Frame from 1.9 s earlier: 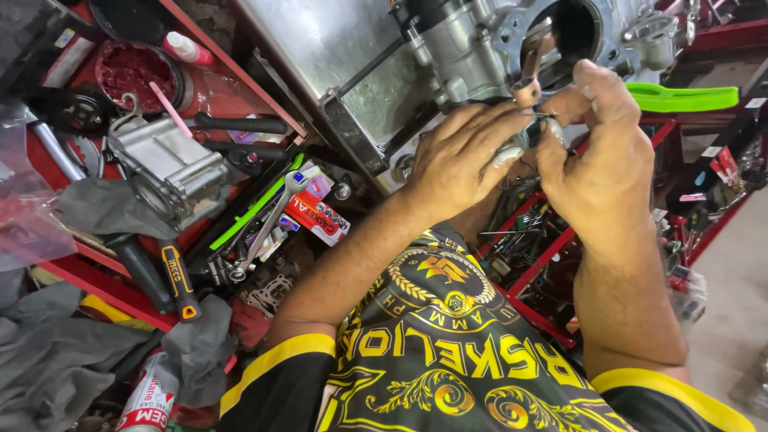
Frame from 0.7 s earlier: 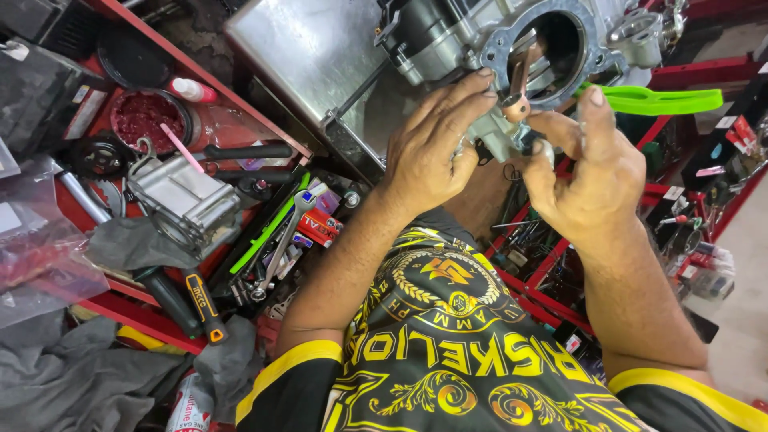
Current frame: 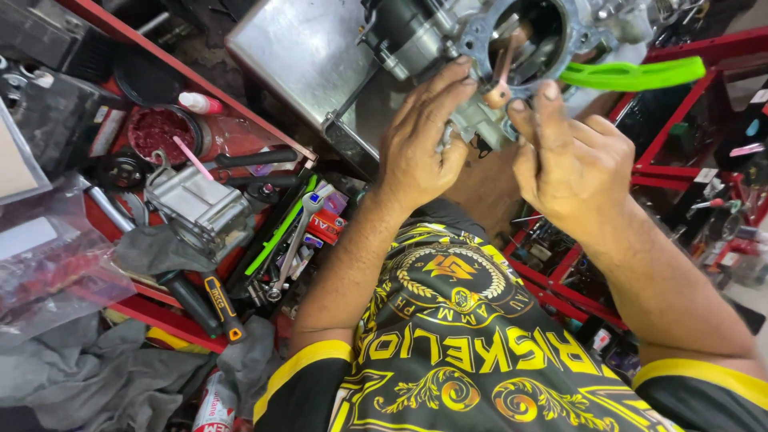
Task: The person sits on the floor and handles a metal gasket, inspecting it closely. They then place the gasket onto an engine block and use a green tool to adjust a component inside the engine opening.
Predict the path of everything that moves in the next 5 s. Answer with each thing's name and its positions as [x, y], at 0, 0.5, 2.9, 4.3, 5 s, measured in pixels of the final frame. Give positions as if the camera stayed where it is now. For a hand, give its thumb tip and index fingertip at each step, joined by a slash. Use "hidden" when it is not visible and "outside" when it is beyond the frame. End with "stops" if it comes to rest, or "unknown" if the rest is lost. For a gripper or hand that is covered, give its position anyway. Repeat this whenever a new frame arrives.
long flexible pickup tool with green and black handle: hidden hidden [646, 230] [653, 293] [599, 250]
left hand: [443, 129]/[470, 83] [446, 124]/[460, 77] [539, 293]/[548, 265] [589, 235]/[591, 209] [541, 193]/[538, 156]
right hand: [538, 127]/[554, 89] [506, 146]/[522, 80] [757, 345]/[712, 321] [668, 316]/[666, 280] [624, 223]/[590, 194]

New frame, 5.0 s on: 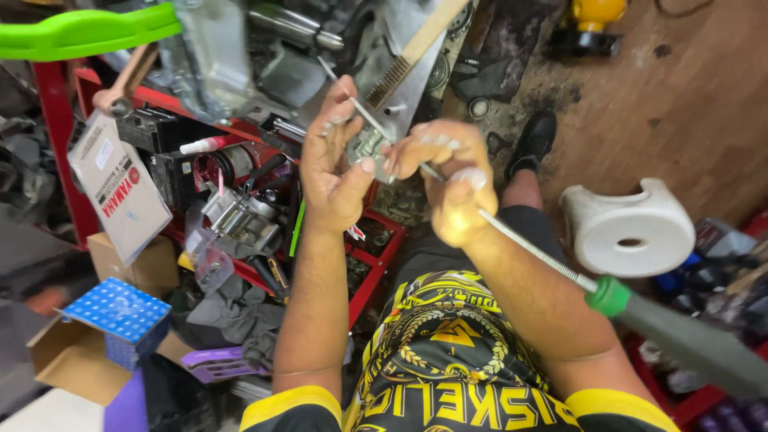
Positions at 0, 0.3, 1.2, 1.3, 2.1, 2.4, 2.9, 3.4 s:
long flexible pickup tool with green and black handle: [504, 228] [529, 152] [534, 201] [542, 235] [386, 207] [415, 162] [489, 113] [500, 114]
left hand: [367, 160]/[349, 111] [383, 149]/[353, 97] [398, 201]/[392, 151] [399, 222]/[396, 174] [347, 170]/[319, 118] [296, 197]/[297, 165] [247, 153]/[252, 152] [91, 123]/[108, 113]
right hand: [471, 185]/[431, 142] [530, 92]/[460, 68] [675, 208]/[547, 146] [685, 262]/[549, 185] [354, 170]/[343, 120] [448, 140]/[413, 117] [561, 60]/[480, 77] [612, 50]/[542, 54]

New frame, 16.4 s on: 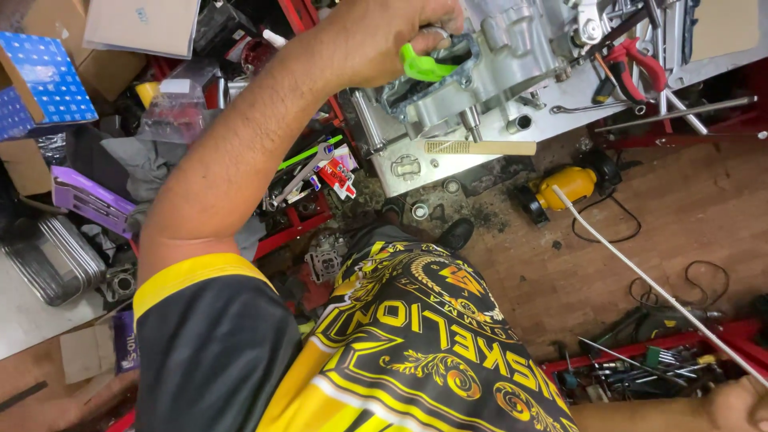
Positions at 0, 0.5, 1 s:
left hand: [432, 40]/[449, 28] [442, 40]/[441, 44] [463, 8]/[447, 24]

